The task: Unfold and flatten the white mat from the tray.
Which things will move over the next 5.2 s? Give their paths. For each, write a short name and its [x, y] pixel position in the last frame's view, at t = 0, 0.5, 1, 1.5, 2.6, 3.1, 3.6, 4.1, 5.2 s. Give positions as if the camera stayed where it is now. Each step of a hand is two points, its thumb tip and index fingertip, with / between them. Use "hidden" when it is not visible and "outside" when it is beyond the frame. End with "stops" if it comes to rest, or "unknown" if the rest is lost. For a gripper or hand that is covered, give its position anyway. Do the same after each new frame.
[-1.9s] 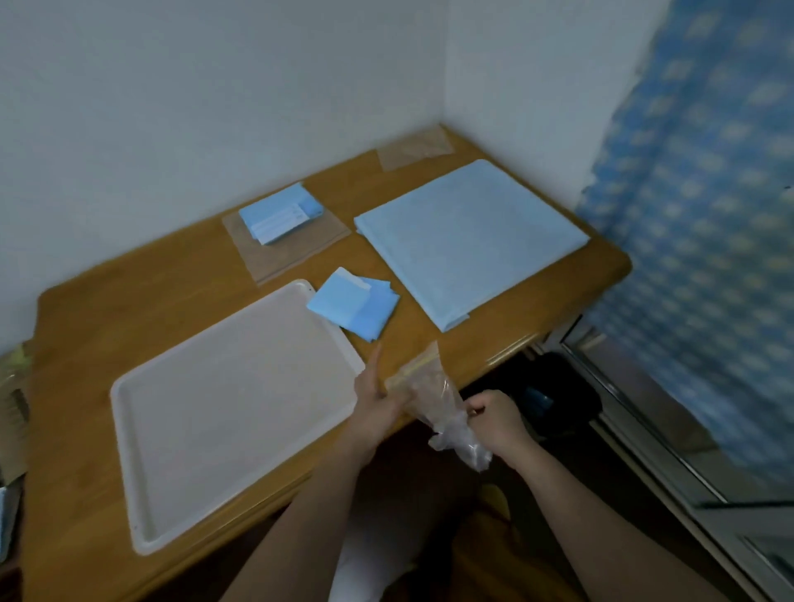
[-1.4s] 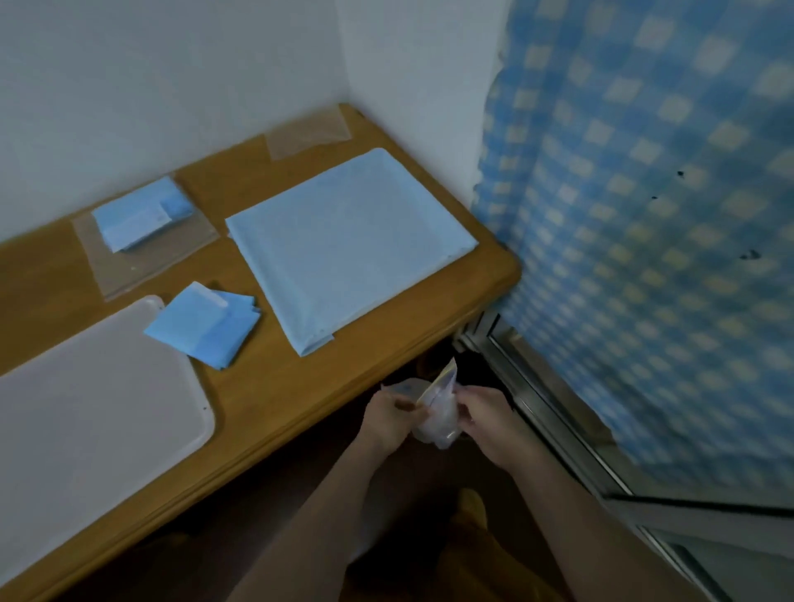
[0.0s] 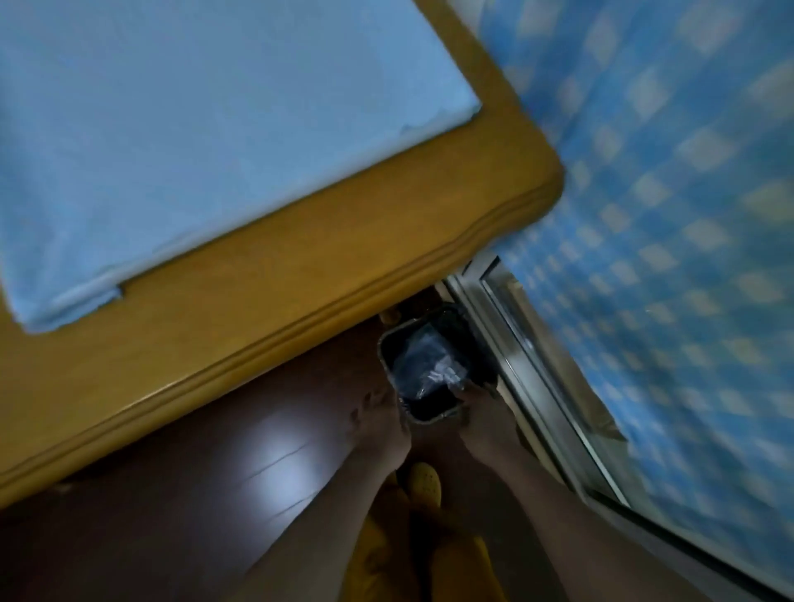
left hand: [401, 412]/[391, 381] [165, 415]/[170, 341] outside outside outside unknown
right hand: [463, 411]/[452, 383] [328, 369]/[318, 331] outside outside outside unknown

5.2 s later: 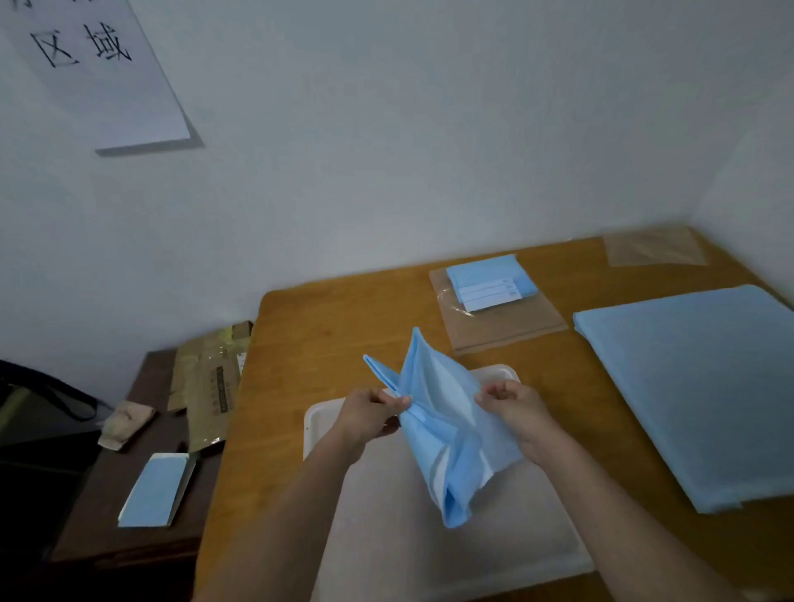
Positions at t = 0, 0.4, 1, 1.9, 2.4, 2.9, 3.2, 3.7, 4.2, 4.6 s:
white mat with blue backing: [447, 425] [453, 462] [460, 471] [431, 472] [454, 447] [451, 461] [457, 457] [444, 430] [440, 427] [449, 431]
left hand: [410, 398]/[394, 407] [393, 449]/[384, 459] [416, 525]/[407, 495] [350, 497]/[363, 488] [365, 528]/[374, 512] [365, 522]/[369, 481] [384, 513]/[388, 493] [426, 523]/[419, 509] [477, 445]/[474, 468] [429, 463]/[438, 471]
right hand: [472, 396]/[478, 394] [528, 431]/[532, 427] [435, 553]/[437, 501] [494, 420]/[490, 428] [422, 360]/[379, 352] [508, 486]/[535, 462] [526, 501]/[528, 503] [540, 473]/[545, 467] [487, 470]/[487, 472] [485, 477]/[477, 457]

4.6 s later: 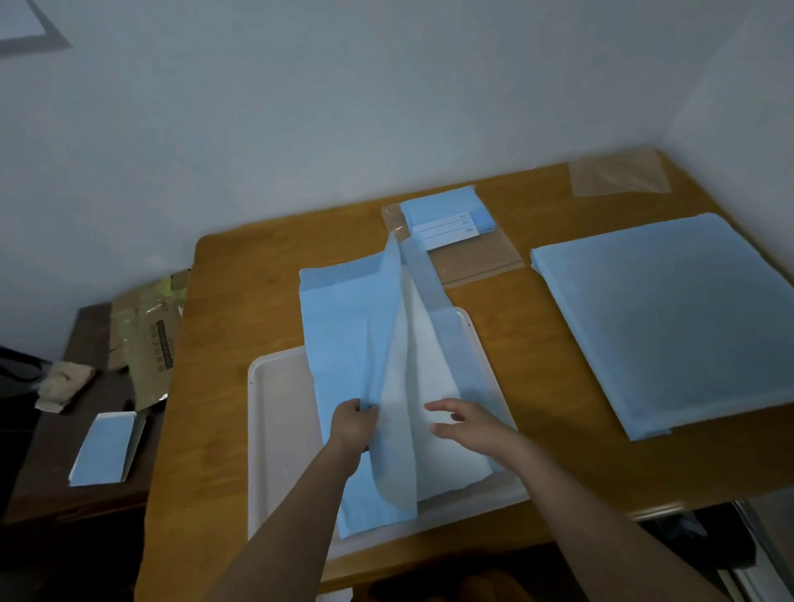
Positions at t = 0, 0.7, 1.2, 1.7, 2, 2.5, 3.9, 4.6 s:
white mat with blue backing: [391, 379] [335, 406] [303, 420] [311, 428] [333, 447] [356, 465] [360, 444] [373, 443]
left hand: [371, 412]/[379, 419] [225, 502]/[227, 495] [218, 519]/[213, 495] [237, 566]/[227, 500] [282, 567]/[276, 512] [291, 566]/[286, 525] [310, 580]/[321, 537] [313, 567]/[315, 519]
right hand: [426, 422]/[420, 402] [417, 467]/[418, 424] [403, 483]/[417, 453] [411, 475]/[427, 445] [459, 507]/[473, 473] [486, 532]/[479, 522] [493, 485]/[507, 460] [532, 520]/[535, 485]

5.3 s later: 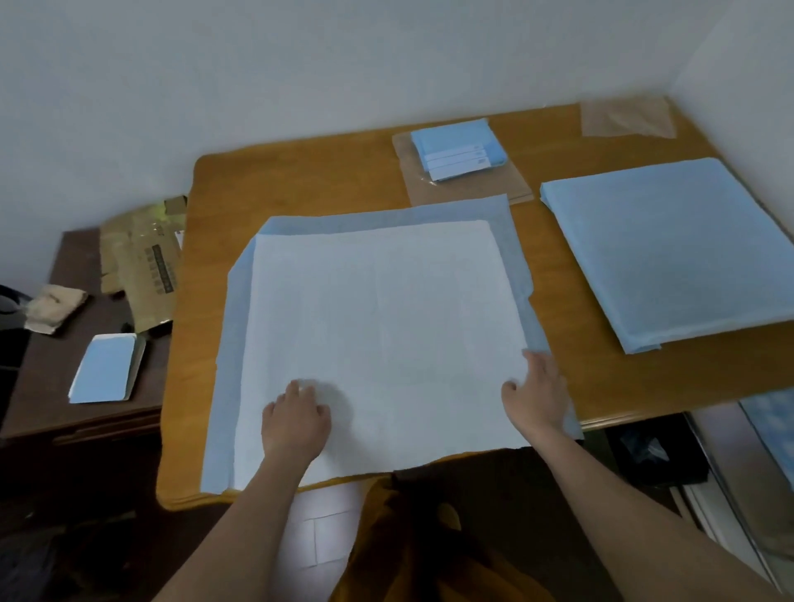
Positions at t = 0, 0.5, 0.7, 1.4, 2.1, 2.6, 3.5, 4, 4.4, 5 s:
white mat with blue backing: [382, 341] [378, 337] [378, 332] [380, 321] [384, 317] [386, 320] [389, 326] [391, 335] [391, 338] [379, 334]
left hand: [315, 399]/[312, 388] [326, 359]/[320, 320] [339, 343]/[320, 298] [353, 283]/[345, 257] [352, 281]/[334, 257] [351, 283]/[322, 257] [353, 284]/[324, 261] [361, 351]/[344, 321] [349, 393]/[334, 358] [353, 391]/[346, 357]
right hand: [512, 380]/[526, 351] [474, 341]/[486, 309] [453, 328]/[463, 298] [395, 282]/[390, 260] [379, 284]/[375, 260] [379, 286]/[375, 265] [441, 281]/[454, 262] [440, 333]/[449, 306] [418, 387]/[430, 356] [400, 389]/[401, 366]

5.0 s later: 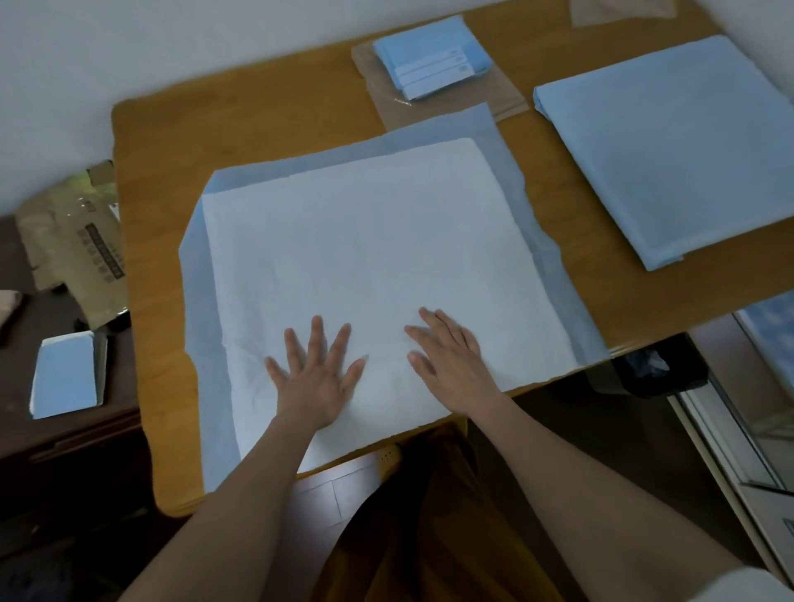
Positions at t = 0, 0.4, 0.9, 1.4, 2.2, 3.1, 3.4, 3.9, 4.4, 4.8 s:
white mat with blue backing: [378, 292] [378, 296] [379, 300] [385, 281] [385, 274] [380, 258] [386, 251] [389, 250] [389, 244] [390, 238]
left hand: [360, 361]/[344, 324] [363, 362]/[345, 325] [383, 337]/[360, 309] [467, 250]/[461, 218] [484, 199]/[479, 200] [496, 181]/[475, 189] [495, 177]/[480, 182] [504, 177]/[486, 179] [504, 176]/[489, 172] [505, 176]/[491, 175]
right hand: [413, 350]/[408, 324] [486, 337]/[482, 311] [496, 302]/[489, 273] [523, 232]/[512, 216] [503, 201]/[486, 185] [492, 144]/[480, 151] [482, 128]/[469, 140] [484, 111]/[482, 113] [482, 93]/[474, 102] [485, 59]/[484, 66]

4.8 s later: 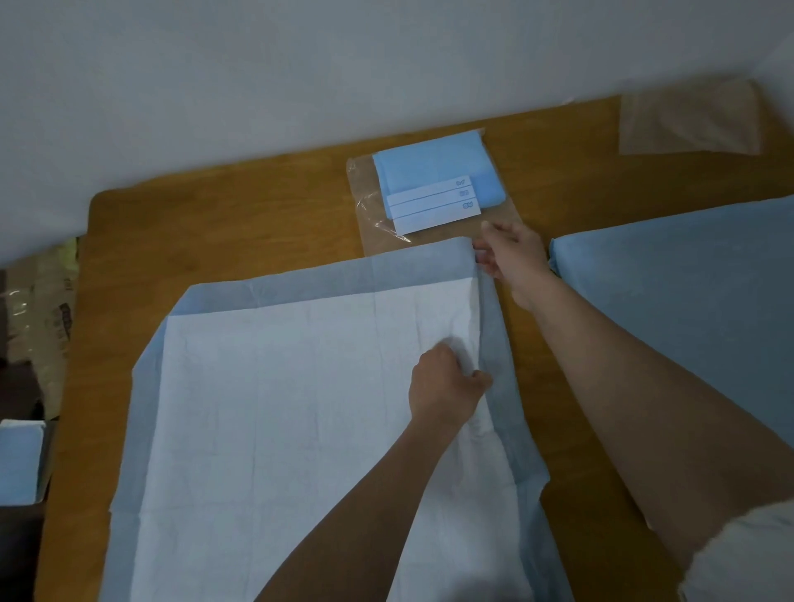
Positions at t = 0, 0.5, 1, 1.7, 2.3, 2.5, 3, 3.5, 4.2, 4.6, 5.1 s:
white mat with blue backing: [323, 444] [330, 441] [327, 434] [323, 425] [332, 447] [333, 455] [323, 467] [329, 497] [324, 487] [328, 495] [338, 494]
left hand: [482, 374]/[462, 376] [490, 357]/[469, 358] [483, 348]/[472, 350] [488, 344]/[465, 343] [468, 449]/[468, 452] [508, 534]/[494, 526] [510, 495]/[478, 486] [523, 506]/[493, 509] [527, 493]/[498, 491] [530, 488]/[501, 485] [535, 497]/[500, 488]
right hand: [483, 223]/[482, 229] [480, 303]/[461, 327] [465, 295]/[464, 295] [495, 323]/[473, 334] [517, 425]/[512, 419] [522, 458]/[520, 451] [555, 508]/[538, 490] [541, 527]/[518, 535] [541, 547]/[530, 545] [537, 592]/[531, 573] [573, 516]/[560, 504]

